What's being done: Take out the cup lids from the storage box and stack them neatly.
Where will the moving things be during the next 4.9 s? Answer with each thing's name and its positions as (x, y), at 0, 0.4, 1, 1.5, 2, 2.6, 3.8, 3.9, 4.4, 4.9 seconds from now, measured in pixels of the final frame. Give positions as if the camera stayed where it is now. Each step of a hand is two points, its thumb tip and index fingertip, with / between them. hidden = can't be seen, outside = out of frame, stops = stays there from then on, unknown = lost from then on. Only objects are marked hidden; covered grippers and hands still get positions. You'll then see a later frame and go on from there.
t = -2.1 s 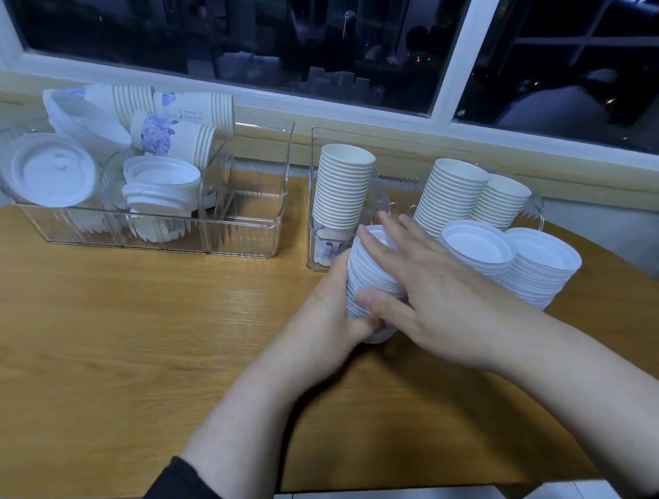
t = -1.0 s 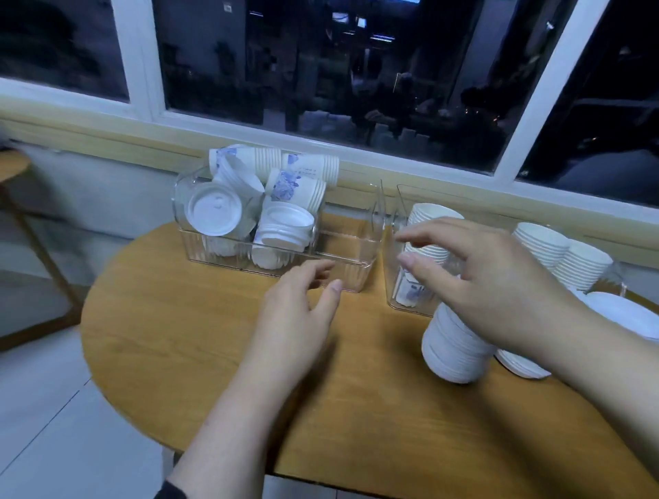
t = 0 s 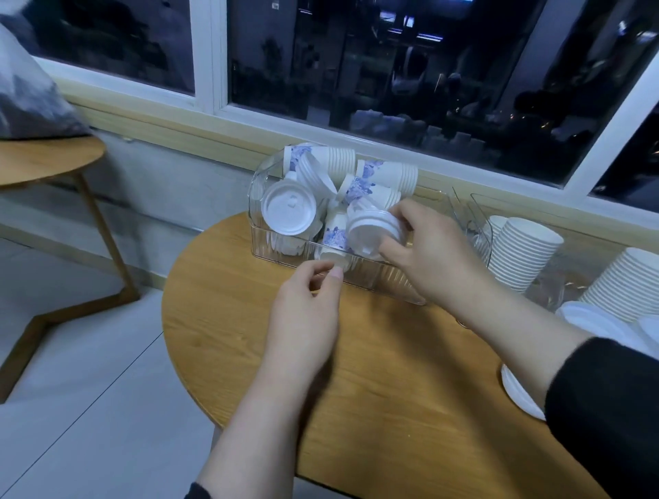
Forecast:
short stack of white cup lids: (373, 230) (407, 351) (440, 343) (496, 393) (527, 414) (529, 447) outside outside outside outside
left hand: (338, 264)/(340, 265) (406, 311)/(413, 324) (419, 338)/(436, 325) (474, 361)/(483, 365) (510, 420)/(520, 380) (544, 445)/(534, 400) outside outside (635, 381)/(642, 401) (380, 287)/(378, 288)
right hand: (380, 238)/(387, 231) (438, 389)/(425, 367) (505, 436)/(521, 426) (559, 431)/(540, 411) (602, 448)/(607, 396) (554, 455)/(554, 413) outside outside outside (416, 228)/(419, 219)

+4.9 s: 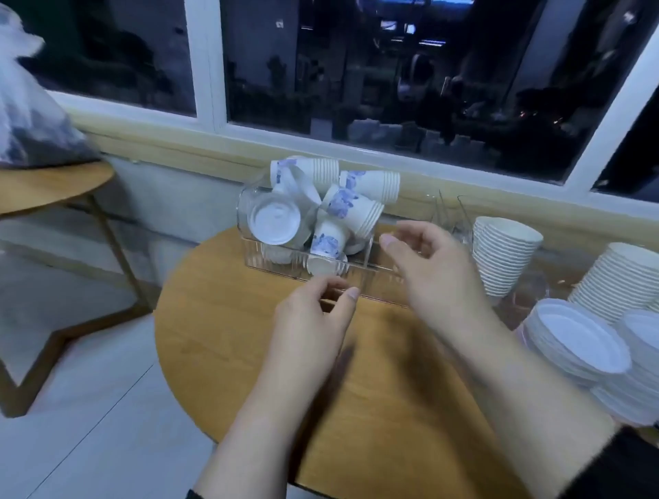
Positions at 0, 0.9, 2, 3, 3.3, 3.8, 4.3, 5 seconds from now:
stack of blue-flowered paper cups: (352, 210) (350, 215) (319, 284) (395, 291) (398, 293) (370, 280) (303, 286) (310, 282)
stack of blue-flowered paper cups: (370, 185) (370, 185) (364, 205) (502, 192) (505, 200) (498, 213) stops
left hand: (353, 291)/(352, 292) (324, 280)/(300, 243) (334, 305)/(308, 256) (418, 318)/(393, 259) (418, 320)/(400, 262) (392, 302)/(362, 250) (321, 303)/(289, 263) (325, 300)/(296, 255)
right hand: (381, 233)/(387, 224) (375, 201)/(373, 218) (367, 201)/(372, 200) (519, 181)/(529, 183) (519, 187)/(527, 189) (462, 162)/(461, 175) (340, 230)/(336, 220) (330, 234)/(333, 215)

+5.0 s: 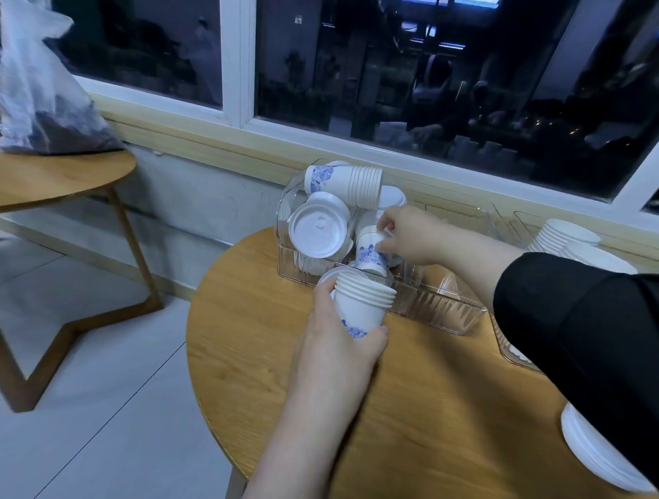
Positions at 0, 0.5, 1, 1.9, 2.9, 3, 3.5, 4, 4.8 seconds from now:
stack of blue-flowered paper cups: (362, 305) (365, 303) (385, 301) outside (624, 309) stops
stack of blue-flowered paper cups: (372, 250) (384, 242) (426, 244) outside (642, 285) stops
few nested white cup lids: (336, 274) (336, 274) (336, 274) (336, 274) (336, 274) (336, 274) (336, 274) (346, 295) (317, 307)
left hand: (383, 328)/(352, 274) (386, 327)/(355, 275) (413, 329)/(376, 274) (545, 347)/(518, 308) (522, 323)/(512, 294) (518, 318)/(514, 288) (358, 303)/(354, 303) (318, 306)/(307, 277) (294, 288)/(294, 303)
right hand: (377, 247)/(379, 226) (392, 223)/(399, 225) (439, 207)/(447, 218) outside (642, 264)/(636, 279) (651, 245)/(646, 258) (457, 244)/(462, 252) (371, 318)/(346, 309) (374, 264)/(367, 242)

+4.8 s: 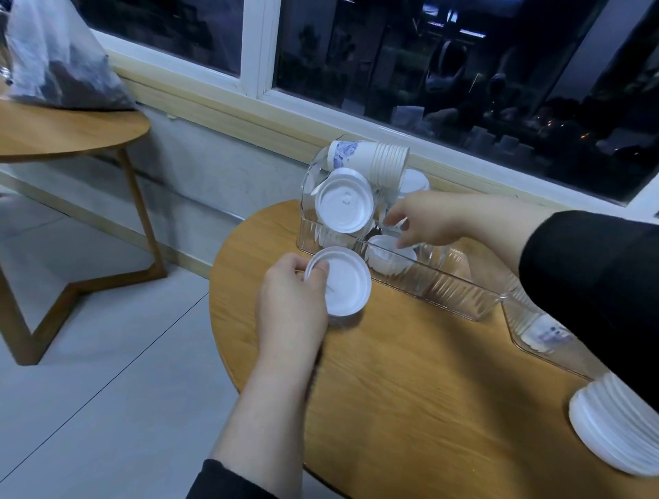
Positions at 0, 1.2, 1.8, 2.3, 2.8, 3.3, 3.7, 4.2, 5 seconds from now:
few nested white cup lids: (339, 281) (368, 269) (597, 473) outside outside outside outside outside outside
small bunch of white cup lids: (389, 254) (440, 231) outside outside outside outside outside outside outside
left hand: (321, 260)/(319, 275) (352, 244)/(359, 265) (604, 436)/(596, 414) outside outside outside outside outside outside
right hand: (396, 244)/(389, 222) (439, 216)/(438, 210) outside outside outside outside outside outside outside

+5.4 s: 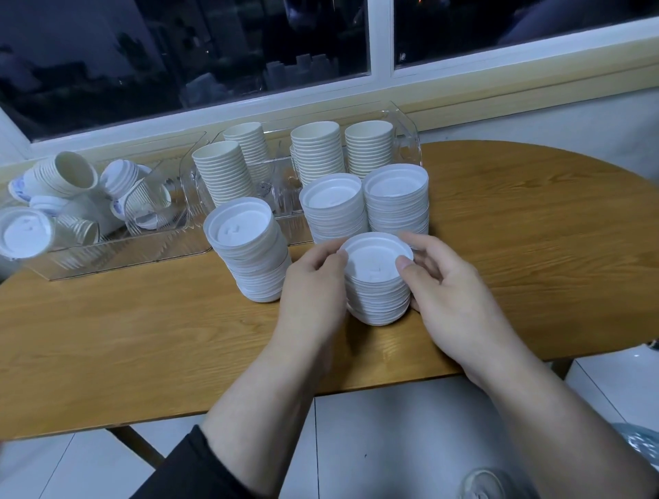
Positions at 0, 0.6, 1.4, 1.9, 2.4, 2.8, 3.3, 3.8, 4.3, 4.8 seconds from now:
short stack of white cup lids: (377, 302) (389, 293) (371, 288) stops
longer stack of blue-flowered paper cups: (54, 177) (54, 177) (54, 177) (54, 177) (54, 177) (54, 177) (54, 177) (54, 177) (56, 172) (97, 38)
few nested white cup lids: (375, 259) (387, 251) hidden hidden hidden hidden hidden hidden hidden (387, 252)
small bunch of white cup lids: (376, 284) (387, 273) hidden hidden hidden hidden hidden hidden hidden hidden
small white cup lids: (120, 178) (120, 178) (120, 178) (120, 178) (114, 172) (99, 149) (7, 252) outside (21, 271) (72, 249)
left hand: (340, 254)/(362, 238) (352, 240)/(358, 249) (53, 255)/(70, 263) (21, 269)/(29, 264) (25, 267)/(38, 266) (15, 264)/(28, 263) outside outside (5, 270)/(7, 281) (56, 248)/(59, 257)
right hand: (398, 259)/(394, 234) (415, 245)/(411, 230) (47, 195)/(39, 203) (79, 191)/(81, 152) (111, 197)/(113, 162) (86, 160)/(107, 136) outside/(35, 260) (25, 179)/(45, 179) (57, 168)/(57, 168) (118, 33)/(109, 37)

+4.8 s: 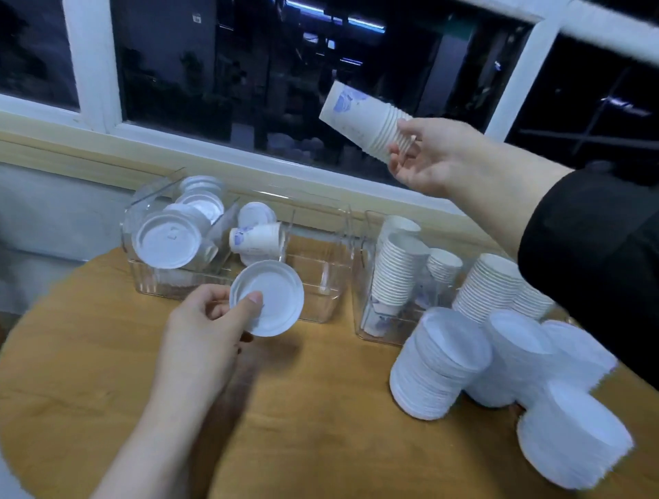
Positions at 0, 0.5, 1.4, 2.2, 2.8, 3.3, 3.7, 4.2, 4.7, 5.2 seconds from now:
longer stack of blue-flowered paper cups: (366, 121) (495, 203) (449, 251) stops
small white cup lids: (267, 297) (337, 303) (321, 298) (204, 308) (216, 309) (325, 311) (343, 307) (352, 299) (346, 297) (468, 203)
stack of small paper cups: (257, 240) (257, 240) (257, 240) (253, 238) (259, 195) (496, 185) (551, 232) (513, 251) stops
left hand: (257, 292)/(249, 300) (331, 298)/(322, 304) (316, 294)/(310, 297) (190, 300)/(190, 290) (202, 299)/(201, 286) (314, 318)/(313, 294) (339, 308)/(335, 288) (354, 298)/(344, 277) (335, 296)/(337, 274) (464, 197)/(468, 179)
right hand: (397, 131)/(391, 131) (524, 201)/(525, 201) (455, 193)/(454, 207) (262, 258)/(261, 228) (261, 207)/(268, 181) (496, 175)/(501, 156) (544, 223)/(555, 197) (504, 256)/(506, 234) (504, 243)/(506, 221) (508, 240)/(507, 217)

